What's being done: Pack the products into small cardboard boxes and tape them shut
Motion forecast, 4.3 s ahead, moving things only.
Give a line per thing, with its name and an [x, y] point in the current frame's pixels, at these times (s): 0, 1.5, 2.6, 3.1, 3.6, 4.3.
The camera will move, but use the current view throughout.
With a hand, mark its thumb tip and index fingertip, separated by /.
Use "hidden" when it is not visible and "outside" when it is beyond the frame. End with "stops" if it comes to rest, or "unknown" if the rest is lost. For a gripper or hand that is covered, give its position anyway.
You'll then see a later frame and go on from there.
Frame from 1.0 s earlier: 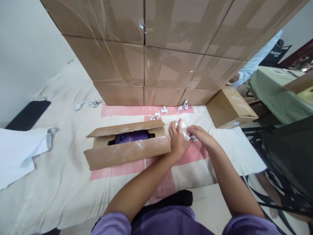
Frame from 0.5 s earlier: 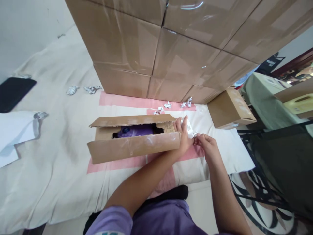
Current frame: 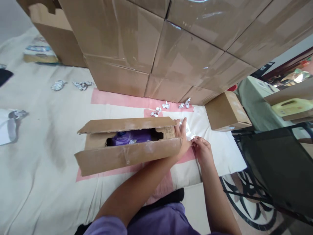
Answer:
strip of clear tape: [193, 139] [197, 142] [205, 143] [206, 142] [206, 146] [206, 153]
left hand: [193, 136]/[185, 119] [196, 139]/[192, 123] [207, 146]/[206, 147] [204, 146]/[210, 140] [205, 144]/[210, 144] [208, 154]/[209, 155]
right hand: [194, 139]/[199, 148] [199, 143]/[197, 147] [204, 146]/[198, 146] [204, 149]/[198, 148] [210, 152]/[203, 153] [209, 155]/[201, 155]

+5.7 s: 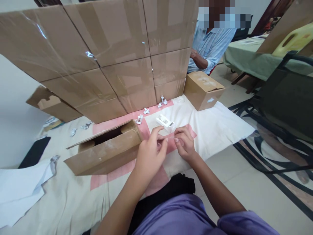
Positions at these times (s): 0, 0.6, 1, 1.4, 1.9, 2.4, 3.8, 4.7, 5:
long brown cardboard box: [104, 150] [104, 150] [104, 150] [104, 150] [107, 144] [111, 141] [100, 150] stops
strip of clear tape: [171, 136] [147, 161] [134, 160] [128, 161] [119, 128] [122, 117] [141, 120] [145, 129] [145, 129]
small crumpled white paper ball: [138, 122] [138, 122] [138, 122] [138, 122] [138, 122] [138, 122] [138, 119] [148, 132] [147, 132]
left hand: [166, 140]/[166, 130] [139, 164]/[144, 161] [136, 172]/[122, 152] [116, 172]/[118, 172] [109, 129]/[110, 140] [122, 131]/[122, 122] [109, 130]/[107, 124] [145, 131]/[147, 132] [145, 132]/[149, 135]
right hand: [177, 139]/[175, 141] [152, 165]/[150, 168] [141, 163]/[139, 166] [135, 155]/[141, 154] [129, 133]/[117, 117] [129, 134]/[120, 116] [142, 121]/[141, 121] [145, 129]/[148, 128] [143, 129]/[148, 129]

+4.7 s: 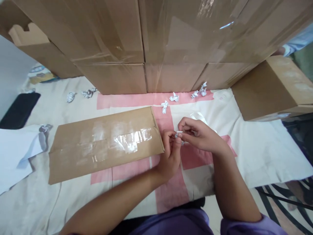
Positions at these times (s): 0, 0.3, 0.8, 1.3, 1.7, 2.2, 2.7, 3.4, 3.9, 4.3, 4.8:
strip of clear tape: [178, 133] [179, 133] [181, 132] [181, 130] [238, 103] [217, 109] [227, 107] [234, 103] [232, 103] [228, 103] [224, 105]
small crumpled white paper ball: [182, 140] [182, 141] [181, 140] [181, 139] [184, 151] [182, 151] [201, 194] [162, 98] stops
left hand: [179, 138]/[178, 137] [177, 138]/[180, 143] [178, 137]/[180, 145] [179, 135]/[180, 144] [180, 145]/[181, 155] [192, 152]/[187, 152] [240, 184]/[214, 214] [171, 93]/[172, 92] [170, 95]/[171, 92] [169, 91]/[170, 90] [167, 94]/[165, 90]
right hand: [178, 135]/[183, 135] [178, 135]/[184, 136] [180, 133]/[185, 125] [180, 132]/[188, 122] [226, 108]/[240, 106] [217, 107]/[218, 107] [227, 107]/[225, 105] [234, 103]/[232, 107] [232, 104]/[230, 105] [228, 105]/[226, 105] [223, 104]/[222, 105]

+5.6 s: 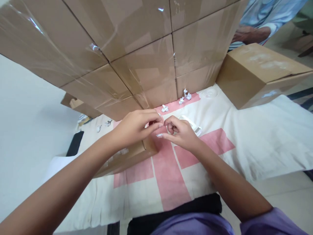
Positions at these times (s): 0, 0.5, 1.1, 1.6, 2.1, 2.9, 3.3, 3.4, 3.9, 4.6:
strip of clear tape: [161, 131] [159, 131] [158, 132] [158, 134] [158, 135] [157, 138] [156, 139] [156, 139] [156, 141] [154, 145]
left hand: [163, 124]/[160, 130] [158, 129]/[156, 136] [157, 130]/[155, 137] [154, 135]/[155, 139] [154, 137]/[154, 141] [152, 138]/[153, 140] [152, 139]/[151, 142] [152, 139]/[152, 140] [151, 141]/[151, 145] [153, 144]/[153, 147]
right hand: [159, 135]/[167, 128] [159, 133]/[165, 129] [160, 133]/[160, 135] [160, 135]/[160, 135] [160, 136]/[160, 138] [157, 139]/[160, 142] [157, 141]/[159, 143] [157, 141]/[158, 142] [156, 143]/[159, 145] [156, 146]/[157, 148]

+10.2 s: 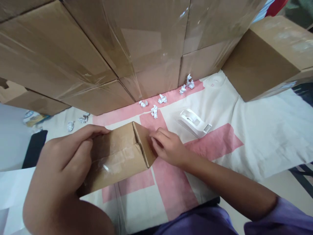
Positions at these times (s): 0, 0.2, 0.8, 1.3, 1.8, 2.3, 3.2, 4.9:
long brown cardboard box: [115, 159] [115, 158] [115, 155] [114, 154] [114, 153] [113, 154] [111, 157] [293, 158]
left hand: [85, 143]/[103, 136] [86, 142]/[104, 136] [91, 141]/[106, 137] [92, 141]/[107, 137] [93, 141]/[107, 137] [93, 140]/[105, 136] [94, 138]/[107, 135] [100, 122]/[98, 120]
right hand: [155, 139]/[149, 140] [153, 140]/[147, 141] [152, 140]/[149, 143] [152, 142]/[151, 143] [153, 141]/[149, 141] [155, 142]/[145, 141] [156, 148]/[147, 138] unknown

